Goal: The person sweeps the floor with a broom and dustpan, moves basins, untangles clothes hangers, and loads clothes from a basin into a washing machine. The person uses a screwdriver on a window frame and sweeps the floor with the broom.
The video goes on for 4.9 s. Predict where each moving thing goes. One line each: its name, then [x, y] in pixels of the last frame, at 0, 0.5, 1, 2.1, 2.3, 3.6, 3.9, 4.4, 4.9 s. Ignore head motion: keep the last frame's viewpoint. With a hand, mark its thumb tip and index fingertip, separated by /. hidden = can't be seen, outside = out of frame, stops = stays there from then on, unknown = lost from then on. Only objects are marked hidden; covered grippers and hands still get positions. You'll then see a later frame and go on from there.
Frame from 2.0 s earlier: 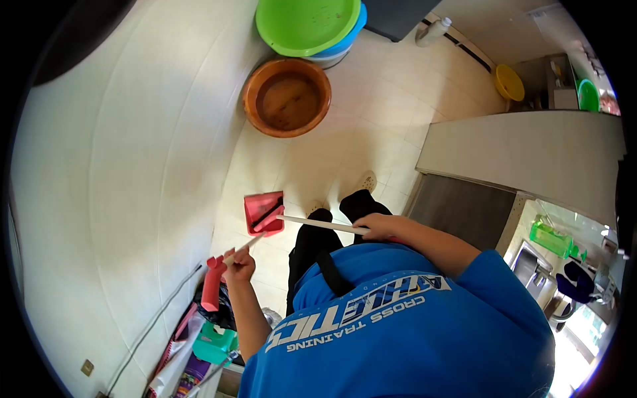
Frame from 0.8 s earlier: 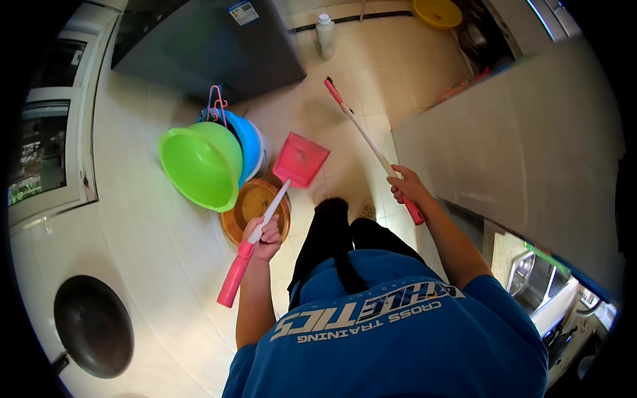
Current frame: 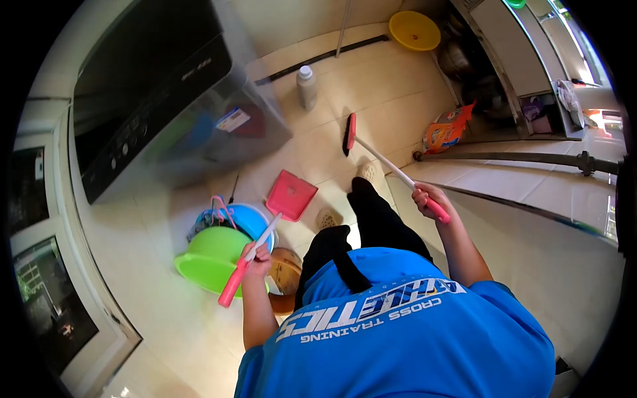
pink broom with white handle: [383, 160] [401, 71] [444, 57] outside [392, 4] [343, 5] outside [356, 2] [342, 12]
pink long-handled dustpan: [283, 211] [284, 187] stops
gray clothes pole with white fork: [343, 28] [343, 28] [343, 28] [343, 28] outside [232, 31] [218, 50] [209, 57] [196, 66]
left hand: [252, 240]/[258, 244] [282, 251]/[284, 254] [335, 58]/[333, 61] outside outside outside outside outside outside
right hand: [417, 183]/[421, 190] [419, 91]/[422, 95] [462, 86]/[458, 82] [434, 16]/[428, 11] [418, 22]/[411, 20] [381, 6]/[372, 10] outside [413, 8]/[396, 5] [379, 24]/[373, 23]

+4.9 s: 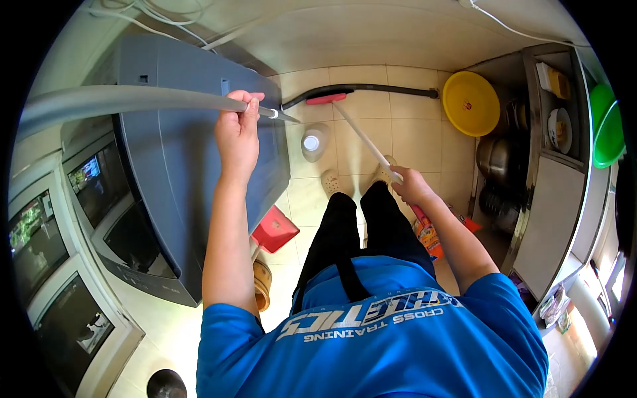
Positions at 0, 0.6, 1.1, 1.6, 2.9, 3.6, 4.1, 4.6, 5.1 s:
pink broom with white handle: [364, 138] [351, 136] [363, 130] [358, 132] [447, 115] [454, 143] [461, 152] [458, 168] [459, 178]
gray clothes pole with white fork: [209, 101] [201, 134] [198, 136] [197, 152] [221, 103] [289, 27] outside outside [245, 14]
left hand: [255, 98]/[254, 97] [248, 127]/[247, 124] [239, 130]/[238, 126] [233, 151]/[233, 150] [332, 80]/[330, 76] [415, 41]/[412, 40] outside outside [411, 4]/outside
right hand: [396, 186]/[393, 171] [382, 175]/[377, 161] [414, 155]/[404, 146] [422, 157]/[411, 144] [473, 161]/[472, 149] [471, 213]/[472, 199] [465, 228]/[469, 216] [448, 237]/[454, 226] [446, 250]/[453, 238]

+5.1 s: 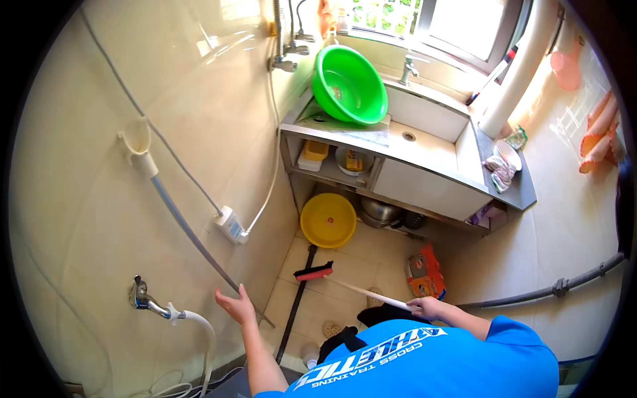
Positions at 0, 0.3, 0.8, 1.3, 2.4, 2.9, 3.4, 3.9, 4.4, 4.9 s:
pink broom with white handle: [366, 293] [383, 282] [410, 267] [392, 278] [392, 280] [352, 216] [348, 253] [344, 247] [372, 262] [372, 271]
yellow plastic basin: [328, 220] [328, 220] [328, 220] [328, 220] [322, 245] [318, 274] [313, 290] [310, 289] [316, 285] [316, 283]
left hand: [240, 286]/[217, 289] [260, 308]/[233, 313] [307, 319]/[290, 319] [323, 275]/[314, 277] [320, 271]/[316, 269] [321, 307]/[317, 305] [319, 326]/[314, 324] [316, 325]/[312, 323] [319, 320]/[313, 317] [317, 317]/[311, 314]
right hand: [413, 315]/[408, 305] [428, 302]/[423, 294] [444, 281]/[440, 273] [423, 297]/[425, 295] [425, 293]/[430, 294] [373, 240]/[372, 233] [367, 259]/[361, 260] [358, 252]/[355, 254] [393, 269]/[389, 272] [390, 279]/[389, 281]

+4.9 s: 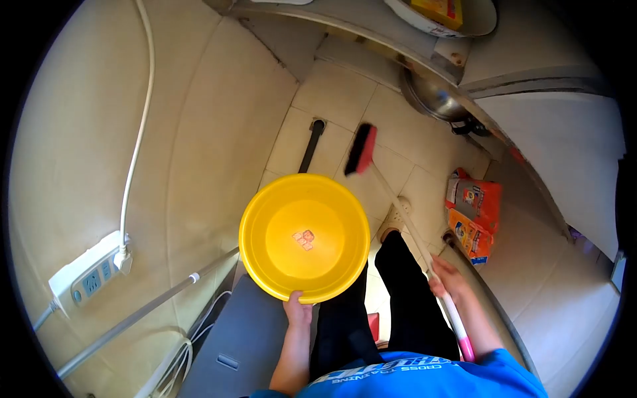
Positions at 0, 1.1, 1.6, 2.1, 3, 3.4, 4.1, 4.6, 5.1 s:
pink broom with white handle: [410, 227] [414, 231] [399, 241] [413, 276] [450, 272] [474, 234] [387, 289] [385, 347] [355, 355]
yellow plastic basin: [305, 238] [351, 81] [347, 84] stops
left hand: [302, 292]/[295, 278] [347, 114]/[342, 113] [296, 265]/[295, 263] [292, 296]/[294, 288] [306, 350]/[304, 343] [333, 371]/[330, 363] [327, 377]/[323, 370] [316, 383]/[313, 378] [311, 383]/[308, 377]
right hand: [434, 264]/[430, 256] [434, 281]/[430, 274] [425, 288]/[418, 280] [435, 305]/[433, 307] [463, 312]/[463, 297] [485, 270]/[482, 255] [425, 316]/[420, 302] [434, 363]/[428, 351] [396, 367]/[394, 360]

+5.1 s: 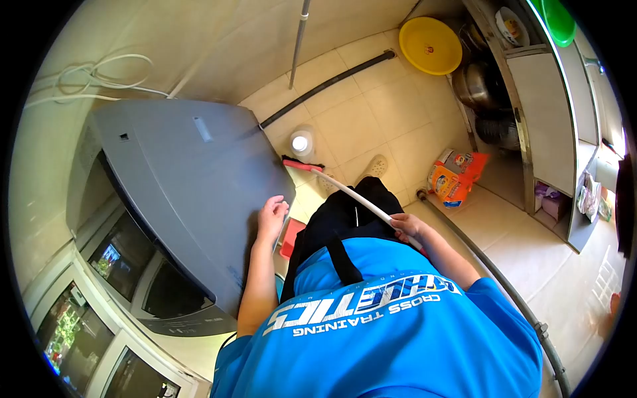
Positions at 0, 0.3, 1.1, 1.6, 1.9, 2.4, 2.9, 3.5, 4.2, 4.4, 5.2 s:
pink broom with white handle: [350, 193] [365, 188] [404, 155] [361, 175] [353, 158] [372, 144] [350, 159] [318, 155] [329, 177] [354, 211] [364, 205]
white detergent bottle: [303, 142] [310, 136] [321, 109] [321, 109] [323, 108] [340, 95] [349, 84] stops
left hand: [285, 203]/[283, 197] [284, 206]/[281, 200] [284, 202]/[280, 196] [286, 207]/[282, 199] [278, 209]/[276, 201] [278, 212]/[273, 204] [295, 224]/[290, 217] [304, 244]/[300, 239] [317, 302]/[318, 301] [298, 316]/[299, 315] [277, 320]/[277, 320]
right hand: [391, 221]/[386, 219] [401, 223]/[395, 219] [426, 196]/[422, 194] [395, 217]/[394, 219] [384, 194]/[378, 199] [408, 185]/[400, 188] [385, 188]/[383, 177] [354, 178]/[352, 168] [373, 189]/[367, 180] [390, 213]/[382, 203] [407, 225]/[400, 211]

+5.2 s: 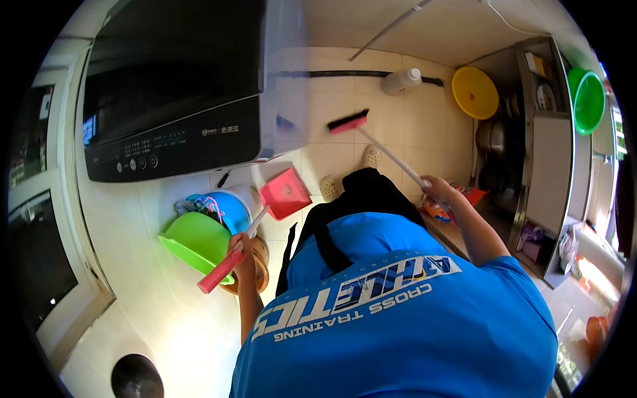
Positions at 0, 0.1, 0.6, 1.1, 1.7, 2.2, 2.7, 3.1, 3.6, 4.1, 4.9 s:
pink broom with white handle: [391, 157] [394, 150] [442, 183] [446, 193] [445, 190] [454, 203] [409, 238] [393, 242] [397, 253] [395, 248] [369, 255]
pink long-handled dustpan: [274, 203] [279, 197] [324, 175] [343, 145] [365, 153] [351, 160] [343, 160] [339, 168] [330, 173] [322, 174] [303, 201]
left hand: [247, 235]/[246, 236] [252, 229]/[250, 230] [298, 189]/[295, 189] [356, 147]/[352, 146] [385, 147]/[381, 147] [359, 164]/[356, 164] [341, 171]/[337, 169] [336, 175]/[332, 174] [323, 190]/[320, 187] [302, 211]/[300, 207] [275, 244]/[274, 243]
right hand: [424, 190]/[419, 178] [418, 190]/[415, 177] [449, 218]/[447, 211] [448, 227]/[444, 223] [432, 214]/[431, 211] [436, 225]/[436, 221] [391, 277]/[391, 271] [382, 280]/[381, 274] [392, 289]/[390, 281] [392, 283]/[392, 277] [372, 290]/[373, 282]

